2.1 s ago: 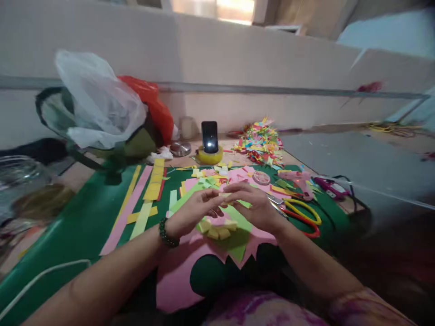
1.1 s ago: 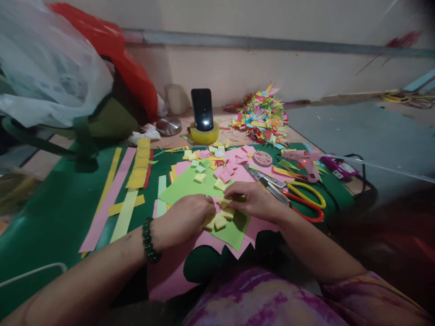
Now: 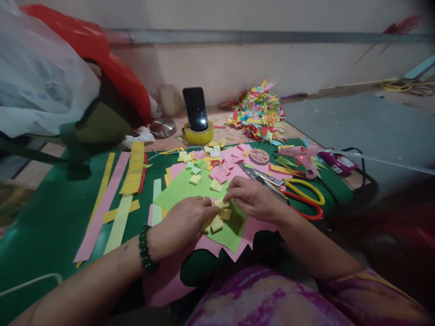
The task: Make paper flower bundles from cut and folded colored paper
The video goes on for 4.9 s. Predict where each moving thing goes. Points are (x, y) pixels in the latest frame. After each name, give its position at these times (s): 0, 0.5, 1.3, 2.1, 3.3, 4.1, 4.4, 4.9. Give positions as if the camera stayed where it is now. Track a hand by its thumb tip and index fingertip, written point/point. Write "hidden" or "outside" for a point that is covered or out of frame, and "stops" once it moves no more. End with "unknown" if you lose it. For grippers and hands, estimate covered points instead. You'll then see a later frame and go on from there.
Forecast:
pink paper flower with yellow petals: (216, 216) (216, 216) (216, 216) (216, 215) (212, 215) (207, 221) (201, 209) (139, 170)
left hand: (201, 220)/(217, 217) (201, 219)/(212, 220) (204, 217)/(211, 219) (204, 215)/(211, 217) (201, 206)/(209, 203) (209, 212)/(201, 212) (201, 203)/(195, 203) (148, 161)/(149, 166)
right hand: (235, 196)/(223, 202) (222, 210)/(220, 210) (229, 205)/(222, 197) (228, 202)/(219, 207) (231, 197)/(220, 195) (223, 204)/(216, 195) (241, 182)/(233, 179) (225, 208)/(230, 220)

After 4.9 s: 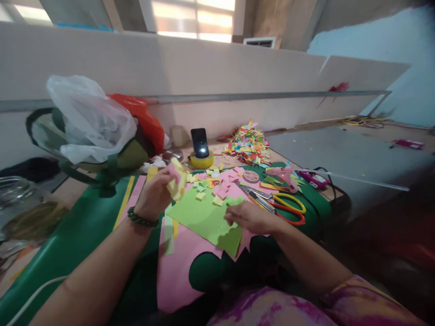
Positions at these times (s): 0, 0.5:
pink paper flower with yellow petals: (175, 178) (215, 215)
left hand: (176, 176)/(175, 179) (207, 217)/(216, 198)
right hand: (226, 213)/(231, 225) (254, 191)/(252, 188)

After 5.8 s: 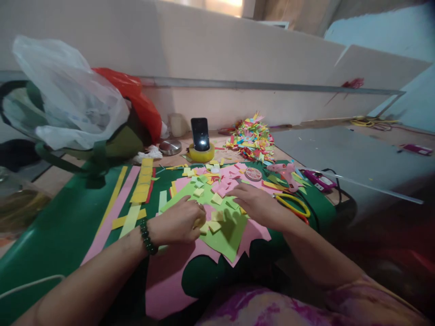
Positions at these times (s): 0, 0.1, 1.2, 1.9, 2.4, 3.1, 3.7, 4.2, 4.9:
folded yellow paper petal: (217, 199) (217, 199) (211, 201) (212, 207) (212, 208) (213, 206) (212, 206) (213, 207) hidden
right hand: (237, 198)/(225, 197) (227, 199)/(211, 196) (211, 199)/(208, 198) (214, 202)/(210, 202) (214, 204)/(209, 202) (220, 194)/(212, 195) (216, 202)/(207, 203) (220, 197)/(210, 202) (213, 210)/(207, 215)

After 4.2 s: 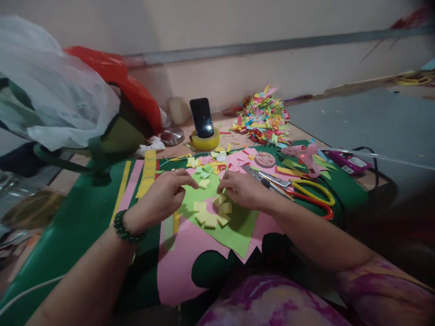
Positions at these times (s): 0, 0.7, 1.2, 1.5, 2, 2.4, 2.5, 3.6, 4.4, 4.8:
pink paper flower with yellow petals: (211, 211) (215, 211) (215, 211) (215, 211) (214, 211) (212, 213) (212, 213) (204, 190) (212, 169) (203, 179)
left hand: (180, 190)/(201, 191) (203, 208)/(207, 216) (204, 207)/(206, 217) (204, 208)/(208, 215) (205, 208)/(208, 216) (203, 209)/(208, 215) (203, 209)/(208, 216) (207, 189)/(203, 169) (213, 183)/(212, 176) (208, 185)/(209, 180)
right hand: (226, 188)/(216, 194) (220, 202)/(214, 207) (220, 203)/(215, 209) (221, 201)/(215, 208) (218, 206)/(215, 209) (216, 208)/(213, 210) (216, 207)/(213, 209) (215, 182)/(214, 173) (211, 180)/(215, 169) (213, 177)/(214, 168)

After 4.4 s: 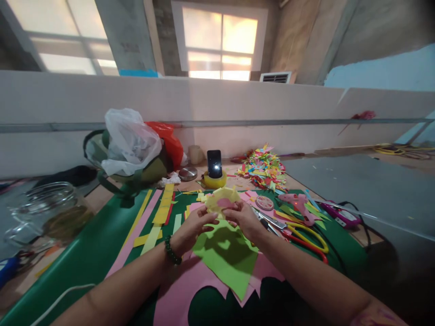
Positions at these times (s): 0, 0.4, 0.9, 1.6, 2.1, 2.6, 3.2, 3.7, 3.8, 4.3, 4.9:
pink paper flower with yellow petals: (223, 202) (215, 209) (221, 207) (219, 207) (219, 209) (213, 210) (217, 213) (213, 219) (212, 225) (219, 231) (219, 231)
left hand: (222, 215)/(220, 210) (217, 216)/(218, 213) (218, 213)/(216, 215) (218, 212)/(215, 214) (219, 212)/(213, 212) (215, 211)/(211, 207) (218, 216)/(217, 208) (212, 222)/(207, 207) (209, 228)/(208, 209) (229, 246)/(235, 226) (216, 216)/(215, 195)
right hand: (220, 212)/(223, 204) (221, 210)/(222, 203) (228, 208)/(230, 196) (223, 214)/(224, 203) (224, 209)/(226, 199) (238, 192)/(236, 200) (224, 212)/(224, 193) (243, 189)/(240, 193) (247, 188)/(243, 198) (242, 211)/(226, 244) (240, 194)/(238, 214)

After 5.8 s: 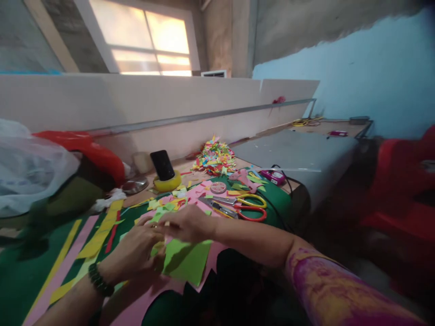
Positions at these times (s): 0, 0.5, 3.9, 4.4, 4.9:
pink paper flower with yellow petals: (155, 218) (155, 218) hidden hidden (167, 231)
pink hot glue gun: (241, 177) (241, 177) (187, 223) (182, 223) (242, 173)
right hand: (157, 236)/(161, 238) (250, 181)/(256, 179) (186, 235)/(201, 237) (183, 235)/(199, 237) (234, 181)/(248, 190)

